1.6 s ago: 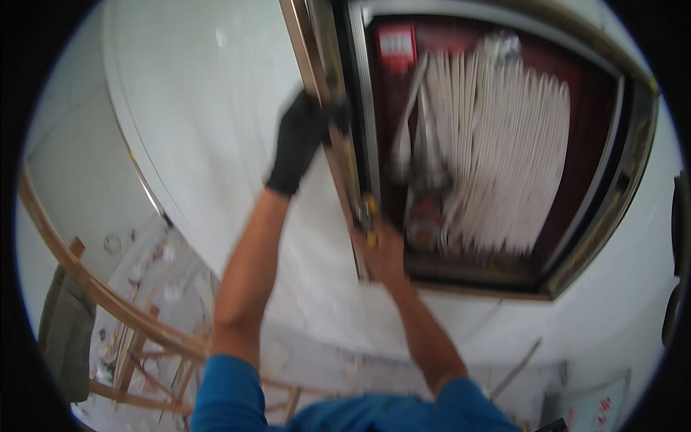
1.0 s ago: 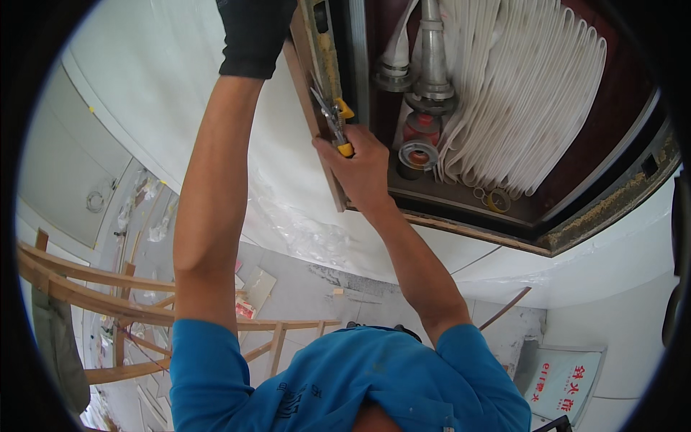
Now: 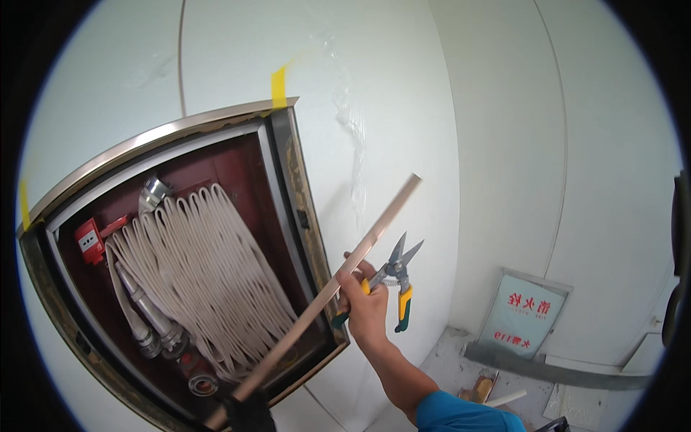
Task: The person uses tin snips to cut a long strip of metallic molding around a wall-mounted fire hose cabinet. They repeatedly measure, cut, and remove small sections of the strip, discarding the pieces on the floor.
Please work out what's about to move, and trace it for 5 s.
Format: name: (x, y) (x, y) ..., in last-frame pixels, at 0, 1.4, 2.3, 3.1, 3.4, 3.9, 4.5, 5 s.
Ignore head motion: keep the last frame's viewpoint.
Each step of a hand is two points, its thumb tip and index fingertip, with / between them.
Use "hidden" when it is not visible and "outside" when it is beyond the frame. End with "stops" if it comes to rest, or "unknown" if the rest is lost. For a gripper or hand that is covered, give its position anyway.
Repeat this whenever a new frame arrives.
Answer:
long copper-colored metal molding strip: (322, 299) (309, 228) (311, 228) (312, 230) (312, 229) (311, 229) (312, 222) (308, 241)
tin snips with green and yellow handles: (391, 278) (318, 211) (309, 206) (308, 202) (306, 197) (307, 195) (301, 186) (310, 186)
left hand: (217, 400)/(222, 387) (322, 291)/(322, 283) (323, 281)/(321, 272) (320, 272)/(319, 268) (319, 273)/(320, 267) (318, 272)/(318, 266) (326, 276)/(323, 272) (336, 310)/(326, 314)
right hand: (337, 276)/(338, 263) (297, 207)/(306, 166) (303, 197)/(300, 152) (304, 191)/(299, 147) (297, 187)/(297, 147) (294, 186)/(295, 146) (295, 173)/(300, 160) unknown

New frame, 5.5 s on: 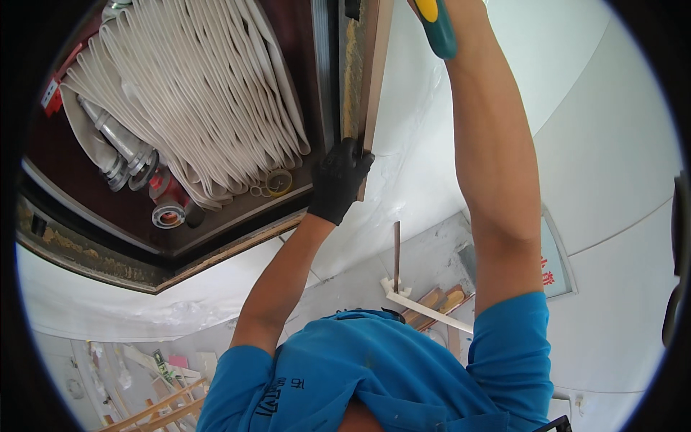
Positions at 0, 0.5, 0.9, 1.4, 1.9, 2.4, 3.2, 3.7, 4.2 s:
long copper-colored metal molding strip: (380, 43) (398, 48) (316, 139) (55, 307) (53, 245) (51, 235) stops
tin snips with green and yellow handles: outside outside (609, 172) (232, 251) (132, 295) (122, 271) (108, 269) stops
left hand: (374, 156)/(357, 153) (368, 194)/(361, 180) (204, 270)/(183, 263) unknown

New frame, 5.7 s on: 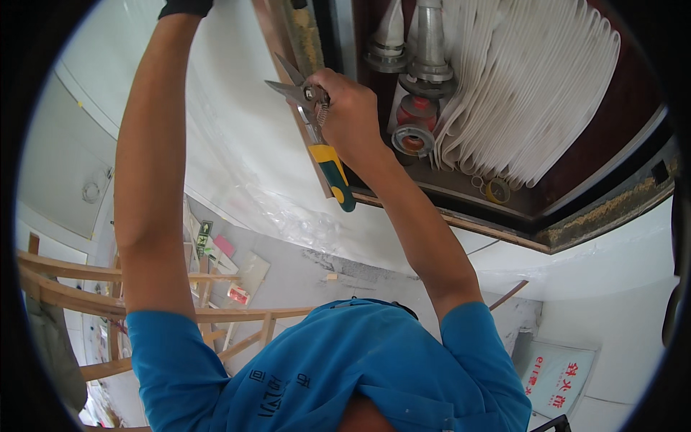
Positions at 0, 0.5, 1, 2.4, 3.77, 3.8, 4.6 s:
long copper-colored metal molding strip: (270, 32) (235, 38) (206, 46) (278, 24) (489, 277) (491, 280) (535, 299)
tin snips with green and yellow handles: (316, 124) (343, 281) (341, 279) (331, 189) (432, 344) (433, 346) (452, 360)
right hand: (317, 106)/(313, 86) (321, 260)/(319, 257) (322, 256)/(319, 250) (330, 171)/(329, 154) (426, 328)/(432, 322) (430, 330)/(436, 323) (448, 345)/(452, 340)

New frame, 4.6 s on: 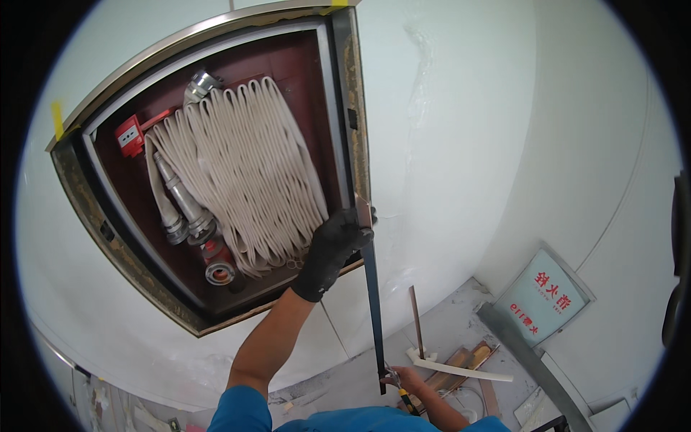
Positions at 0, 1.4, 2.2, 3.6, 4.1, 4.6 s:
long copper-colored metal molding strip: (374, 297) (432, 313) (426, 286) (479, 369) (434, 316) (440, 328)
tin snips with green and yellow handles: (399, 387) (446, 391) (485, 341) (504, 388) outside (490, 412)
left hand: (366, 232)/(369, 221) (433, 259)/(431, 253) (383, 251)/(388, 250) (475, 366)/(477, 361) (466, 351)/(464, 349) (444, 366)/(438, 366)
right hand: (382, 381)/(384, 374) (436, 372)/(420, 374) (481, 317)/(475, 320) (496, 357)/(495, 361) (521, 415)/(511, 416) (492, 392)/(482, 392)

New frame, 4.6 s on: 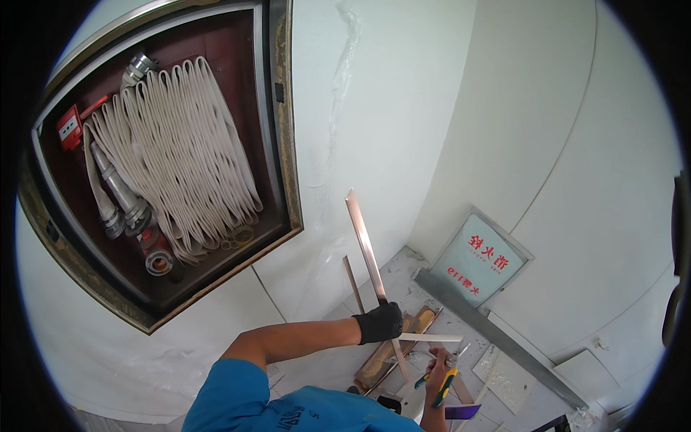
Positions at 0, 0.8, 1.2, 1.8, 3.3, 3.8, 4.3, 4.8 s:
long copper-colored metal molding strip: (379, 292) (424, 240) (431, 219) (468, 232) (462, 273) (497, 331) (512, 348) (513, 356)
tin snips with green and yellow handles: (447, 368) (438, 290) (412, 307) (409, 331) (407, 382) (399, 428) outside outside
left hand: (389, 328)/(384, 329) (403, 318)/(405, 306) (407, 312)/(408, 302) (405, 328)/(400, 320) (458, 283)/(467, 287) (489, 332)/(494, 343) (506, 354)/(509, 360) (509, 361)/(512, 367)
right hand: (444, 349)/(435, 351) (414, 265)/(414, 264) (419, 308)/(428, 299) (399, 361)/(379, 330) (385, 396)/(387, 382) outside/(386, 428) outside outside

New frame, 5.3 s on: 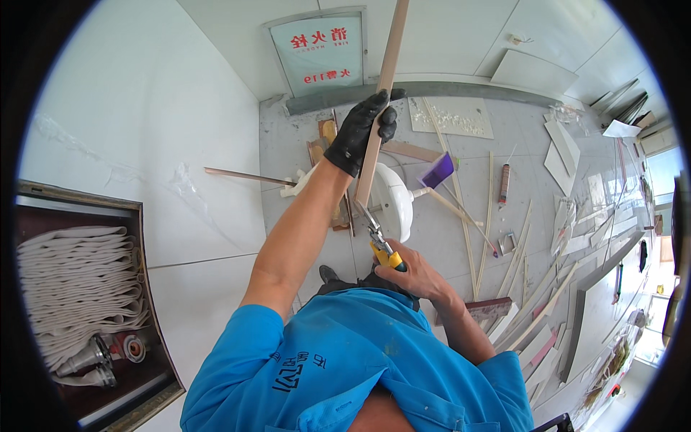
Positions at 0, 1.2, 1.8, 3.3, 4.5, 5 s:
long copper-colored metal molding strip: (385, 84) (387, 84) (374, 80) (365, 78) stops
left hand: (382, 93)/(400, 96) (385, 96)/(402, 97) (374, 92)/(390, 93) (366, 90)/(382, 89) (364, 91)/(373, 94) (362, 91)/(377, 90)

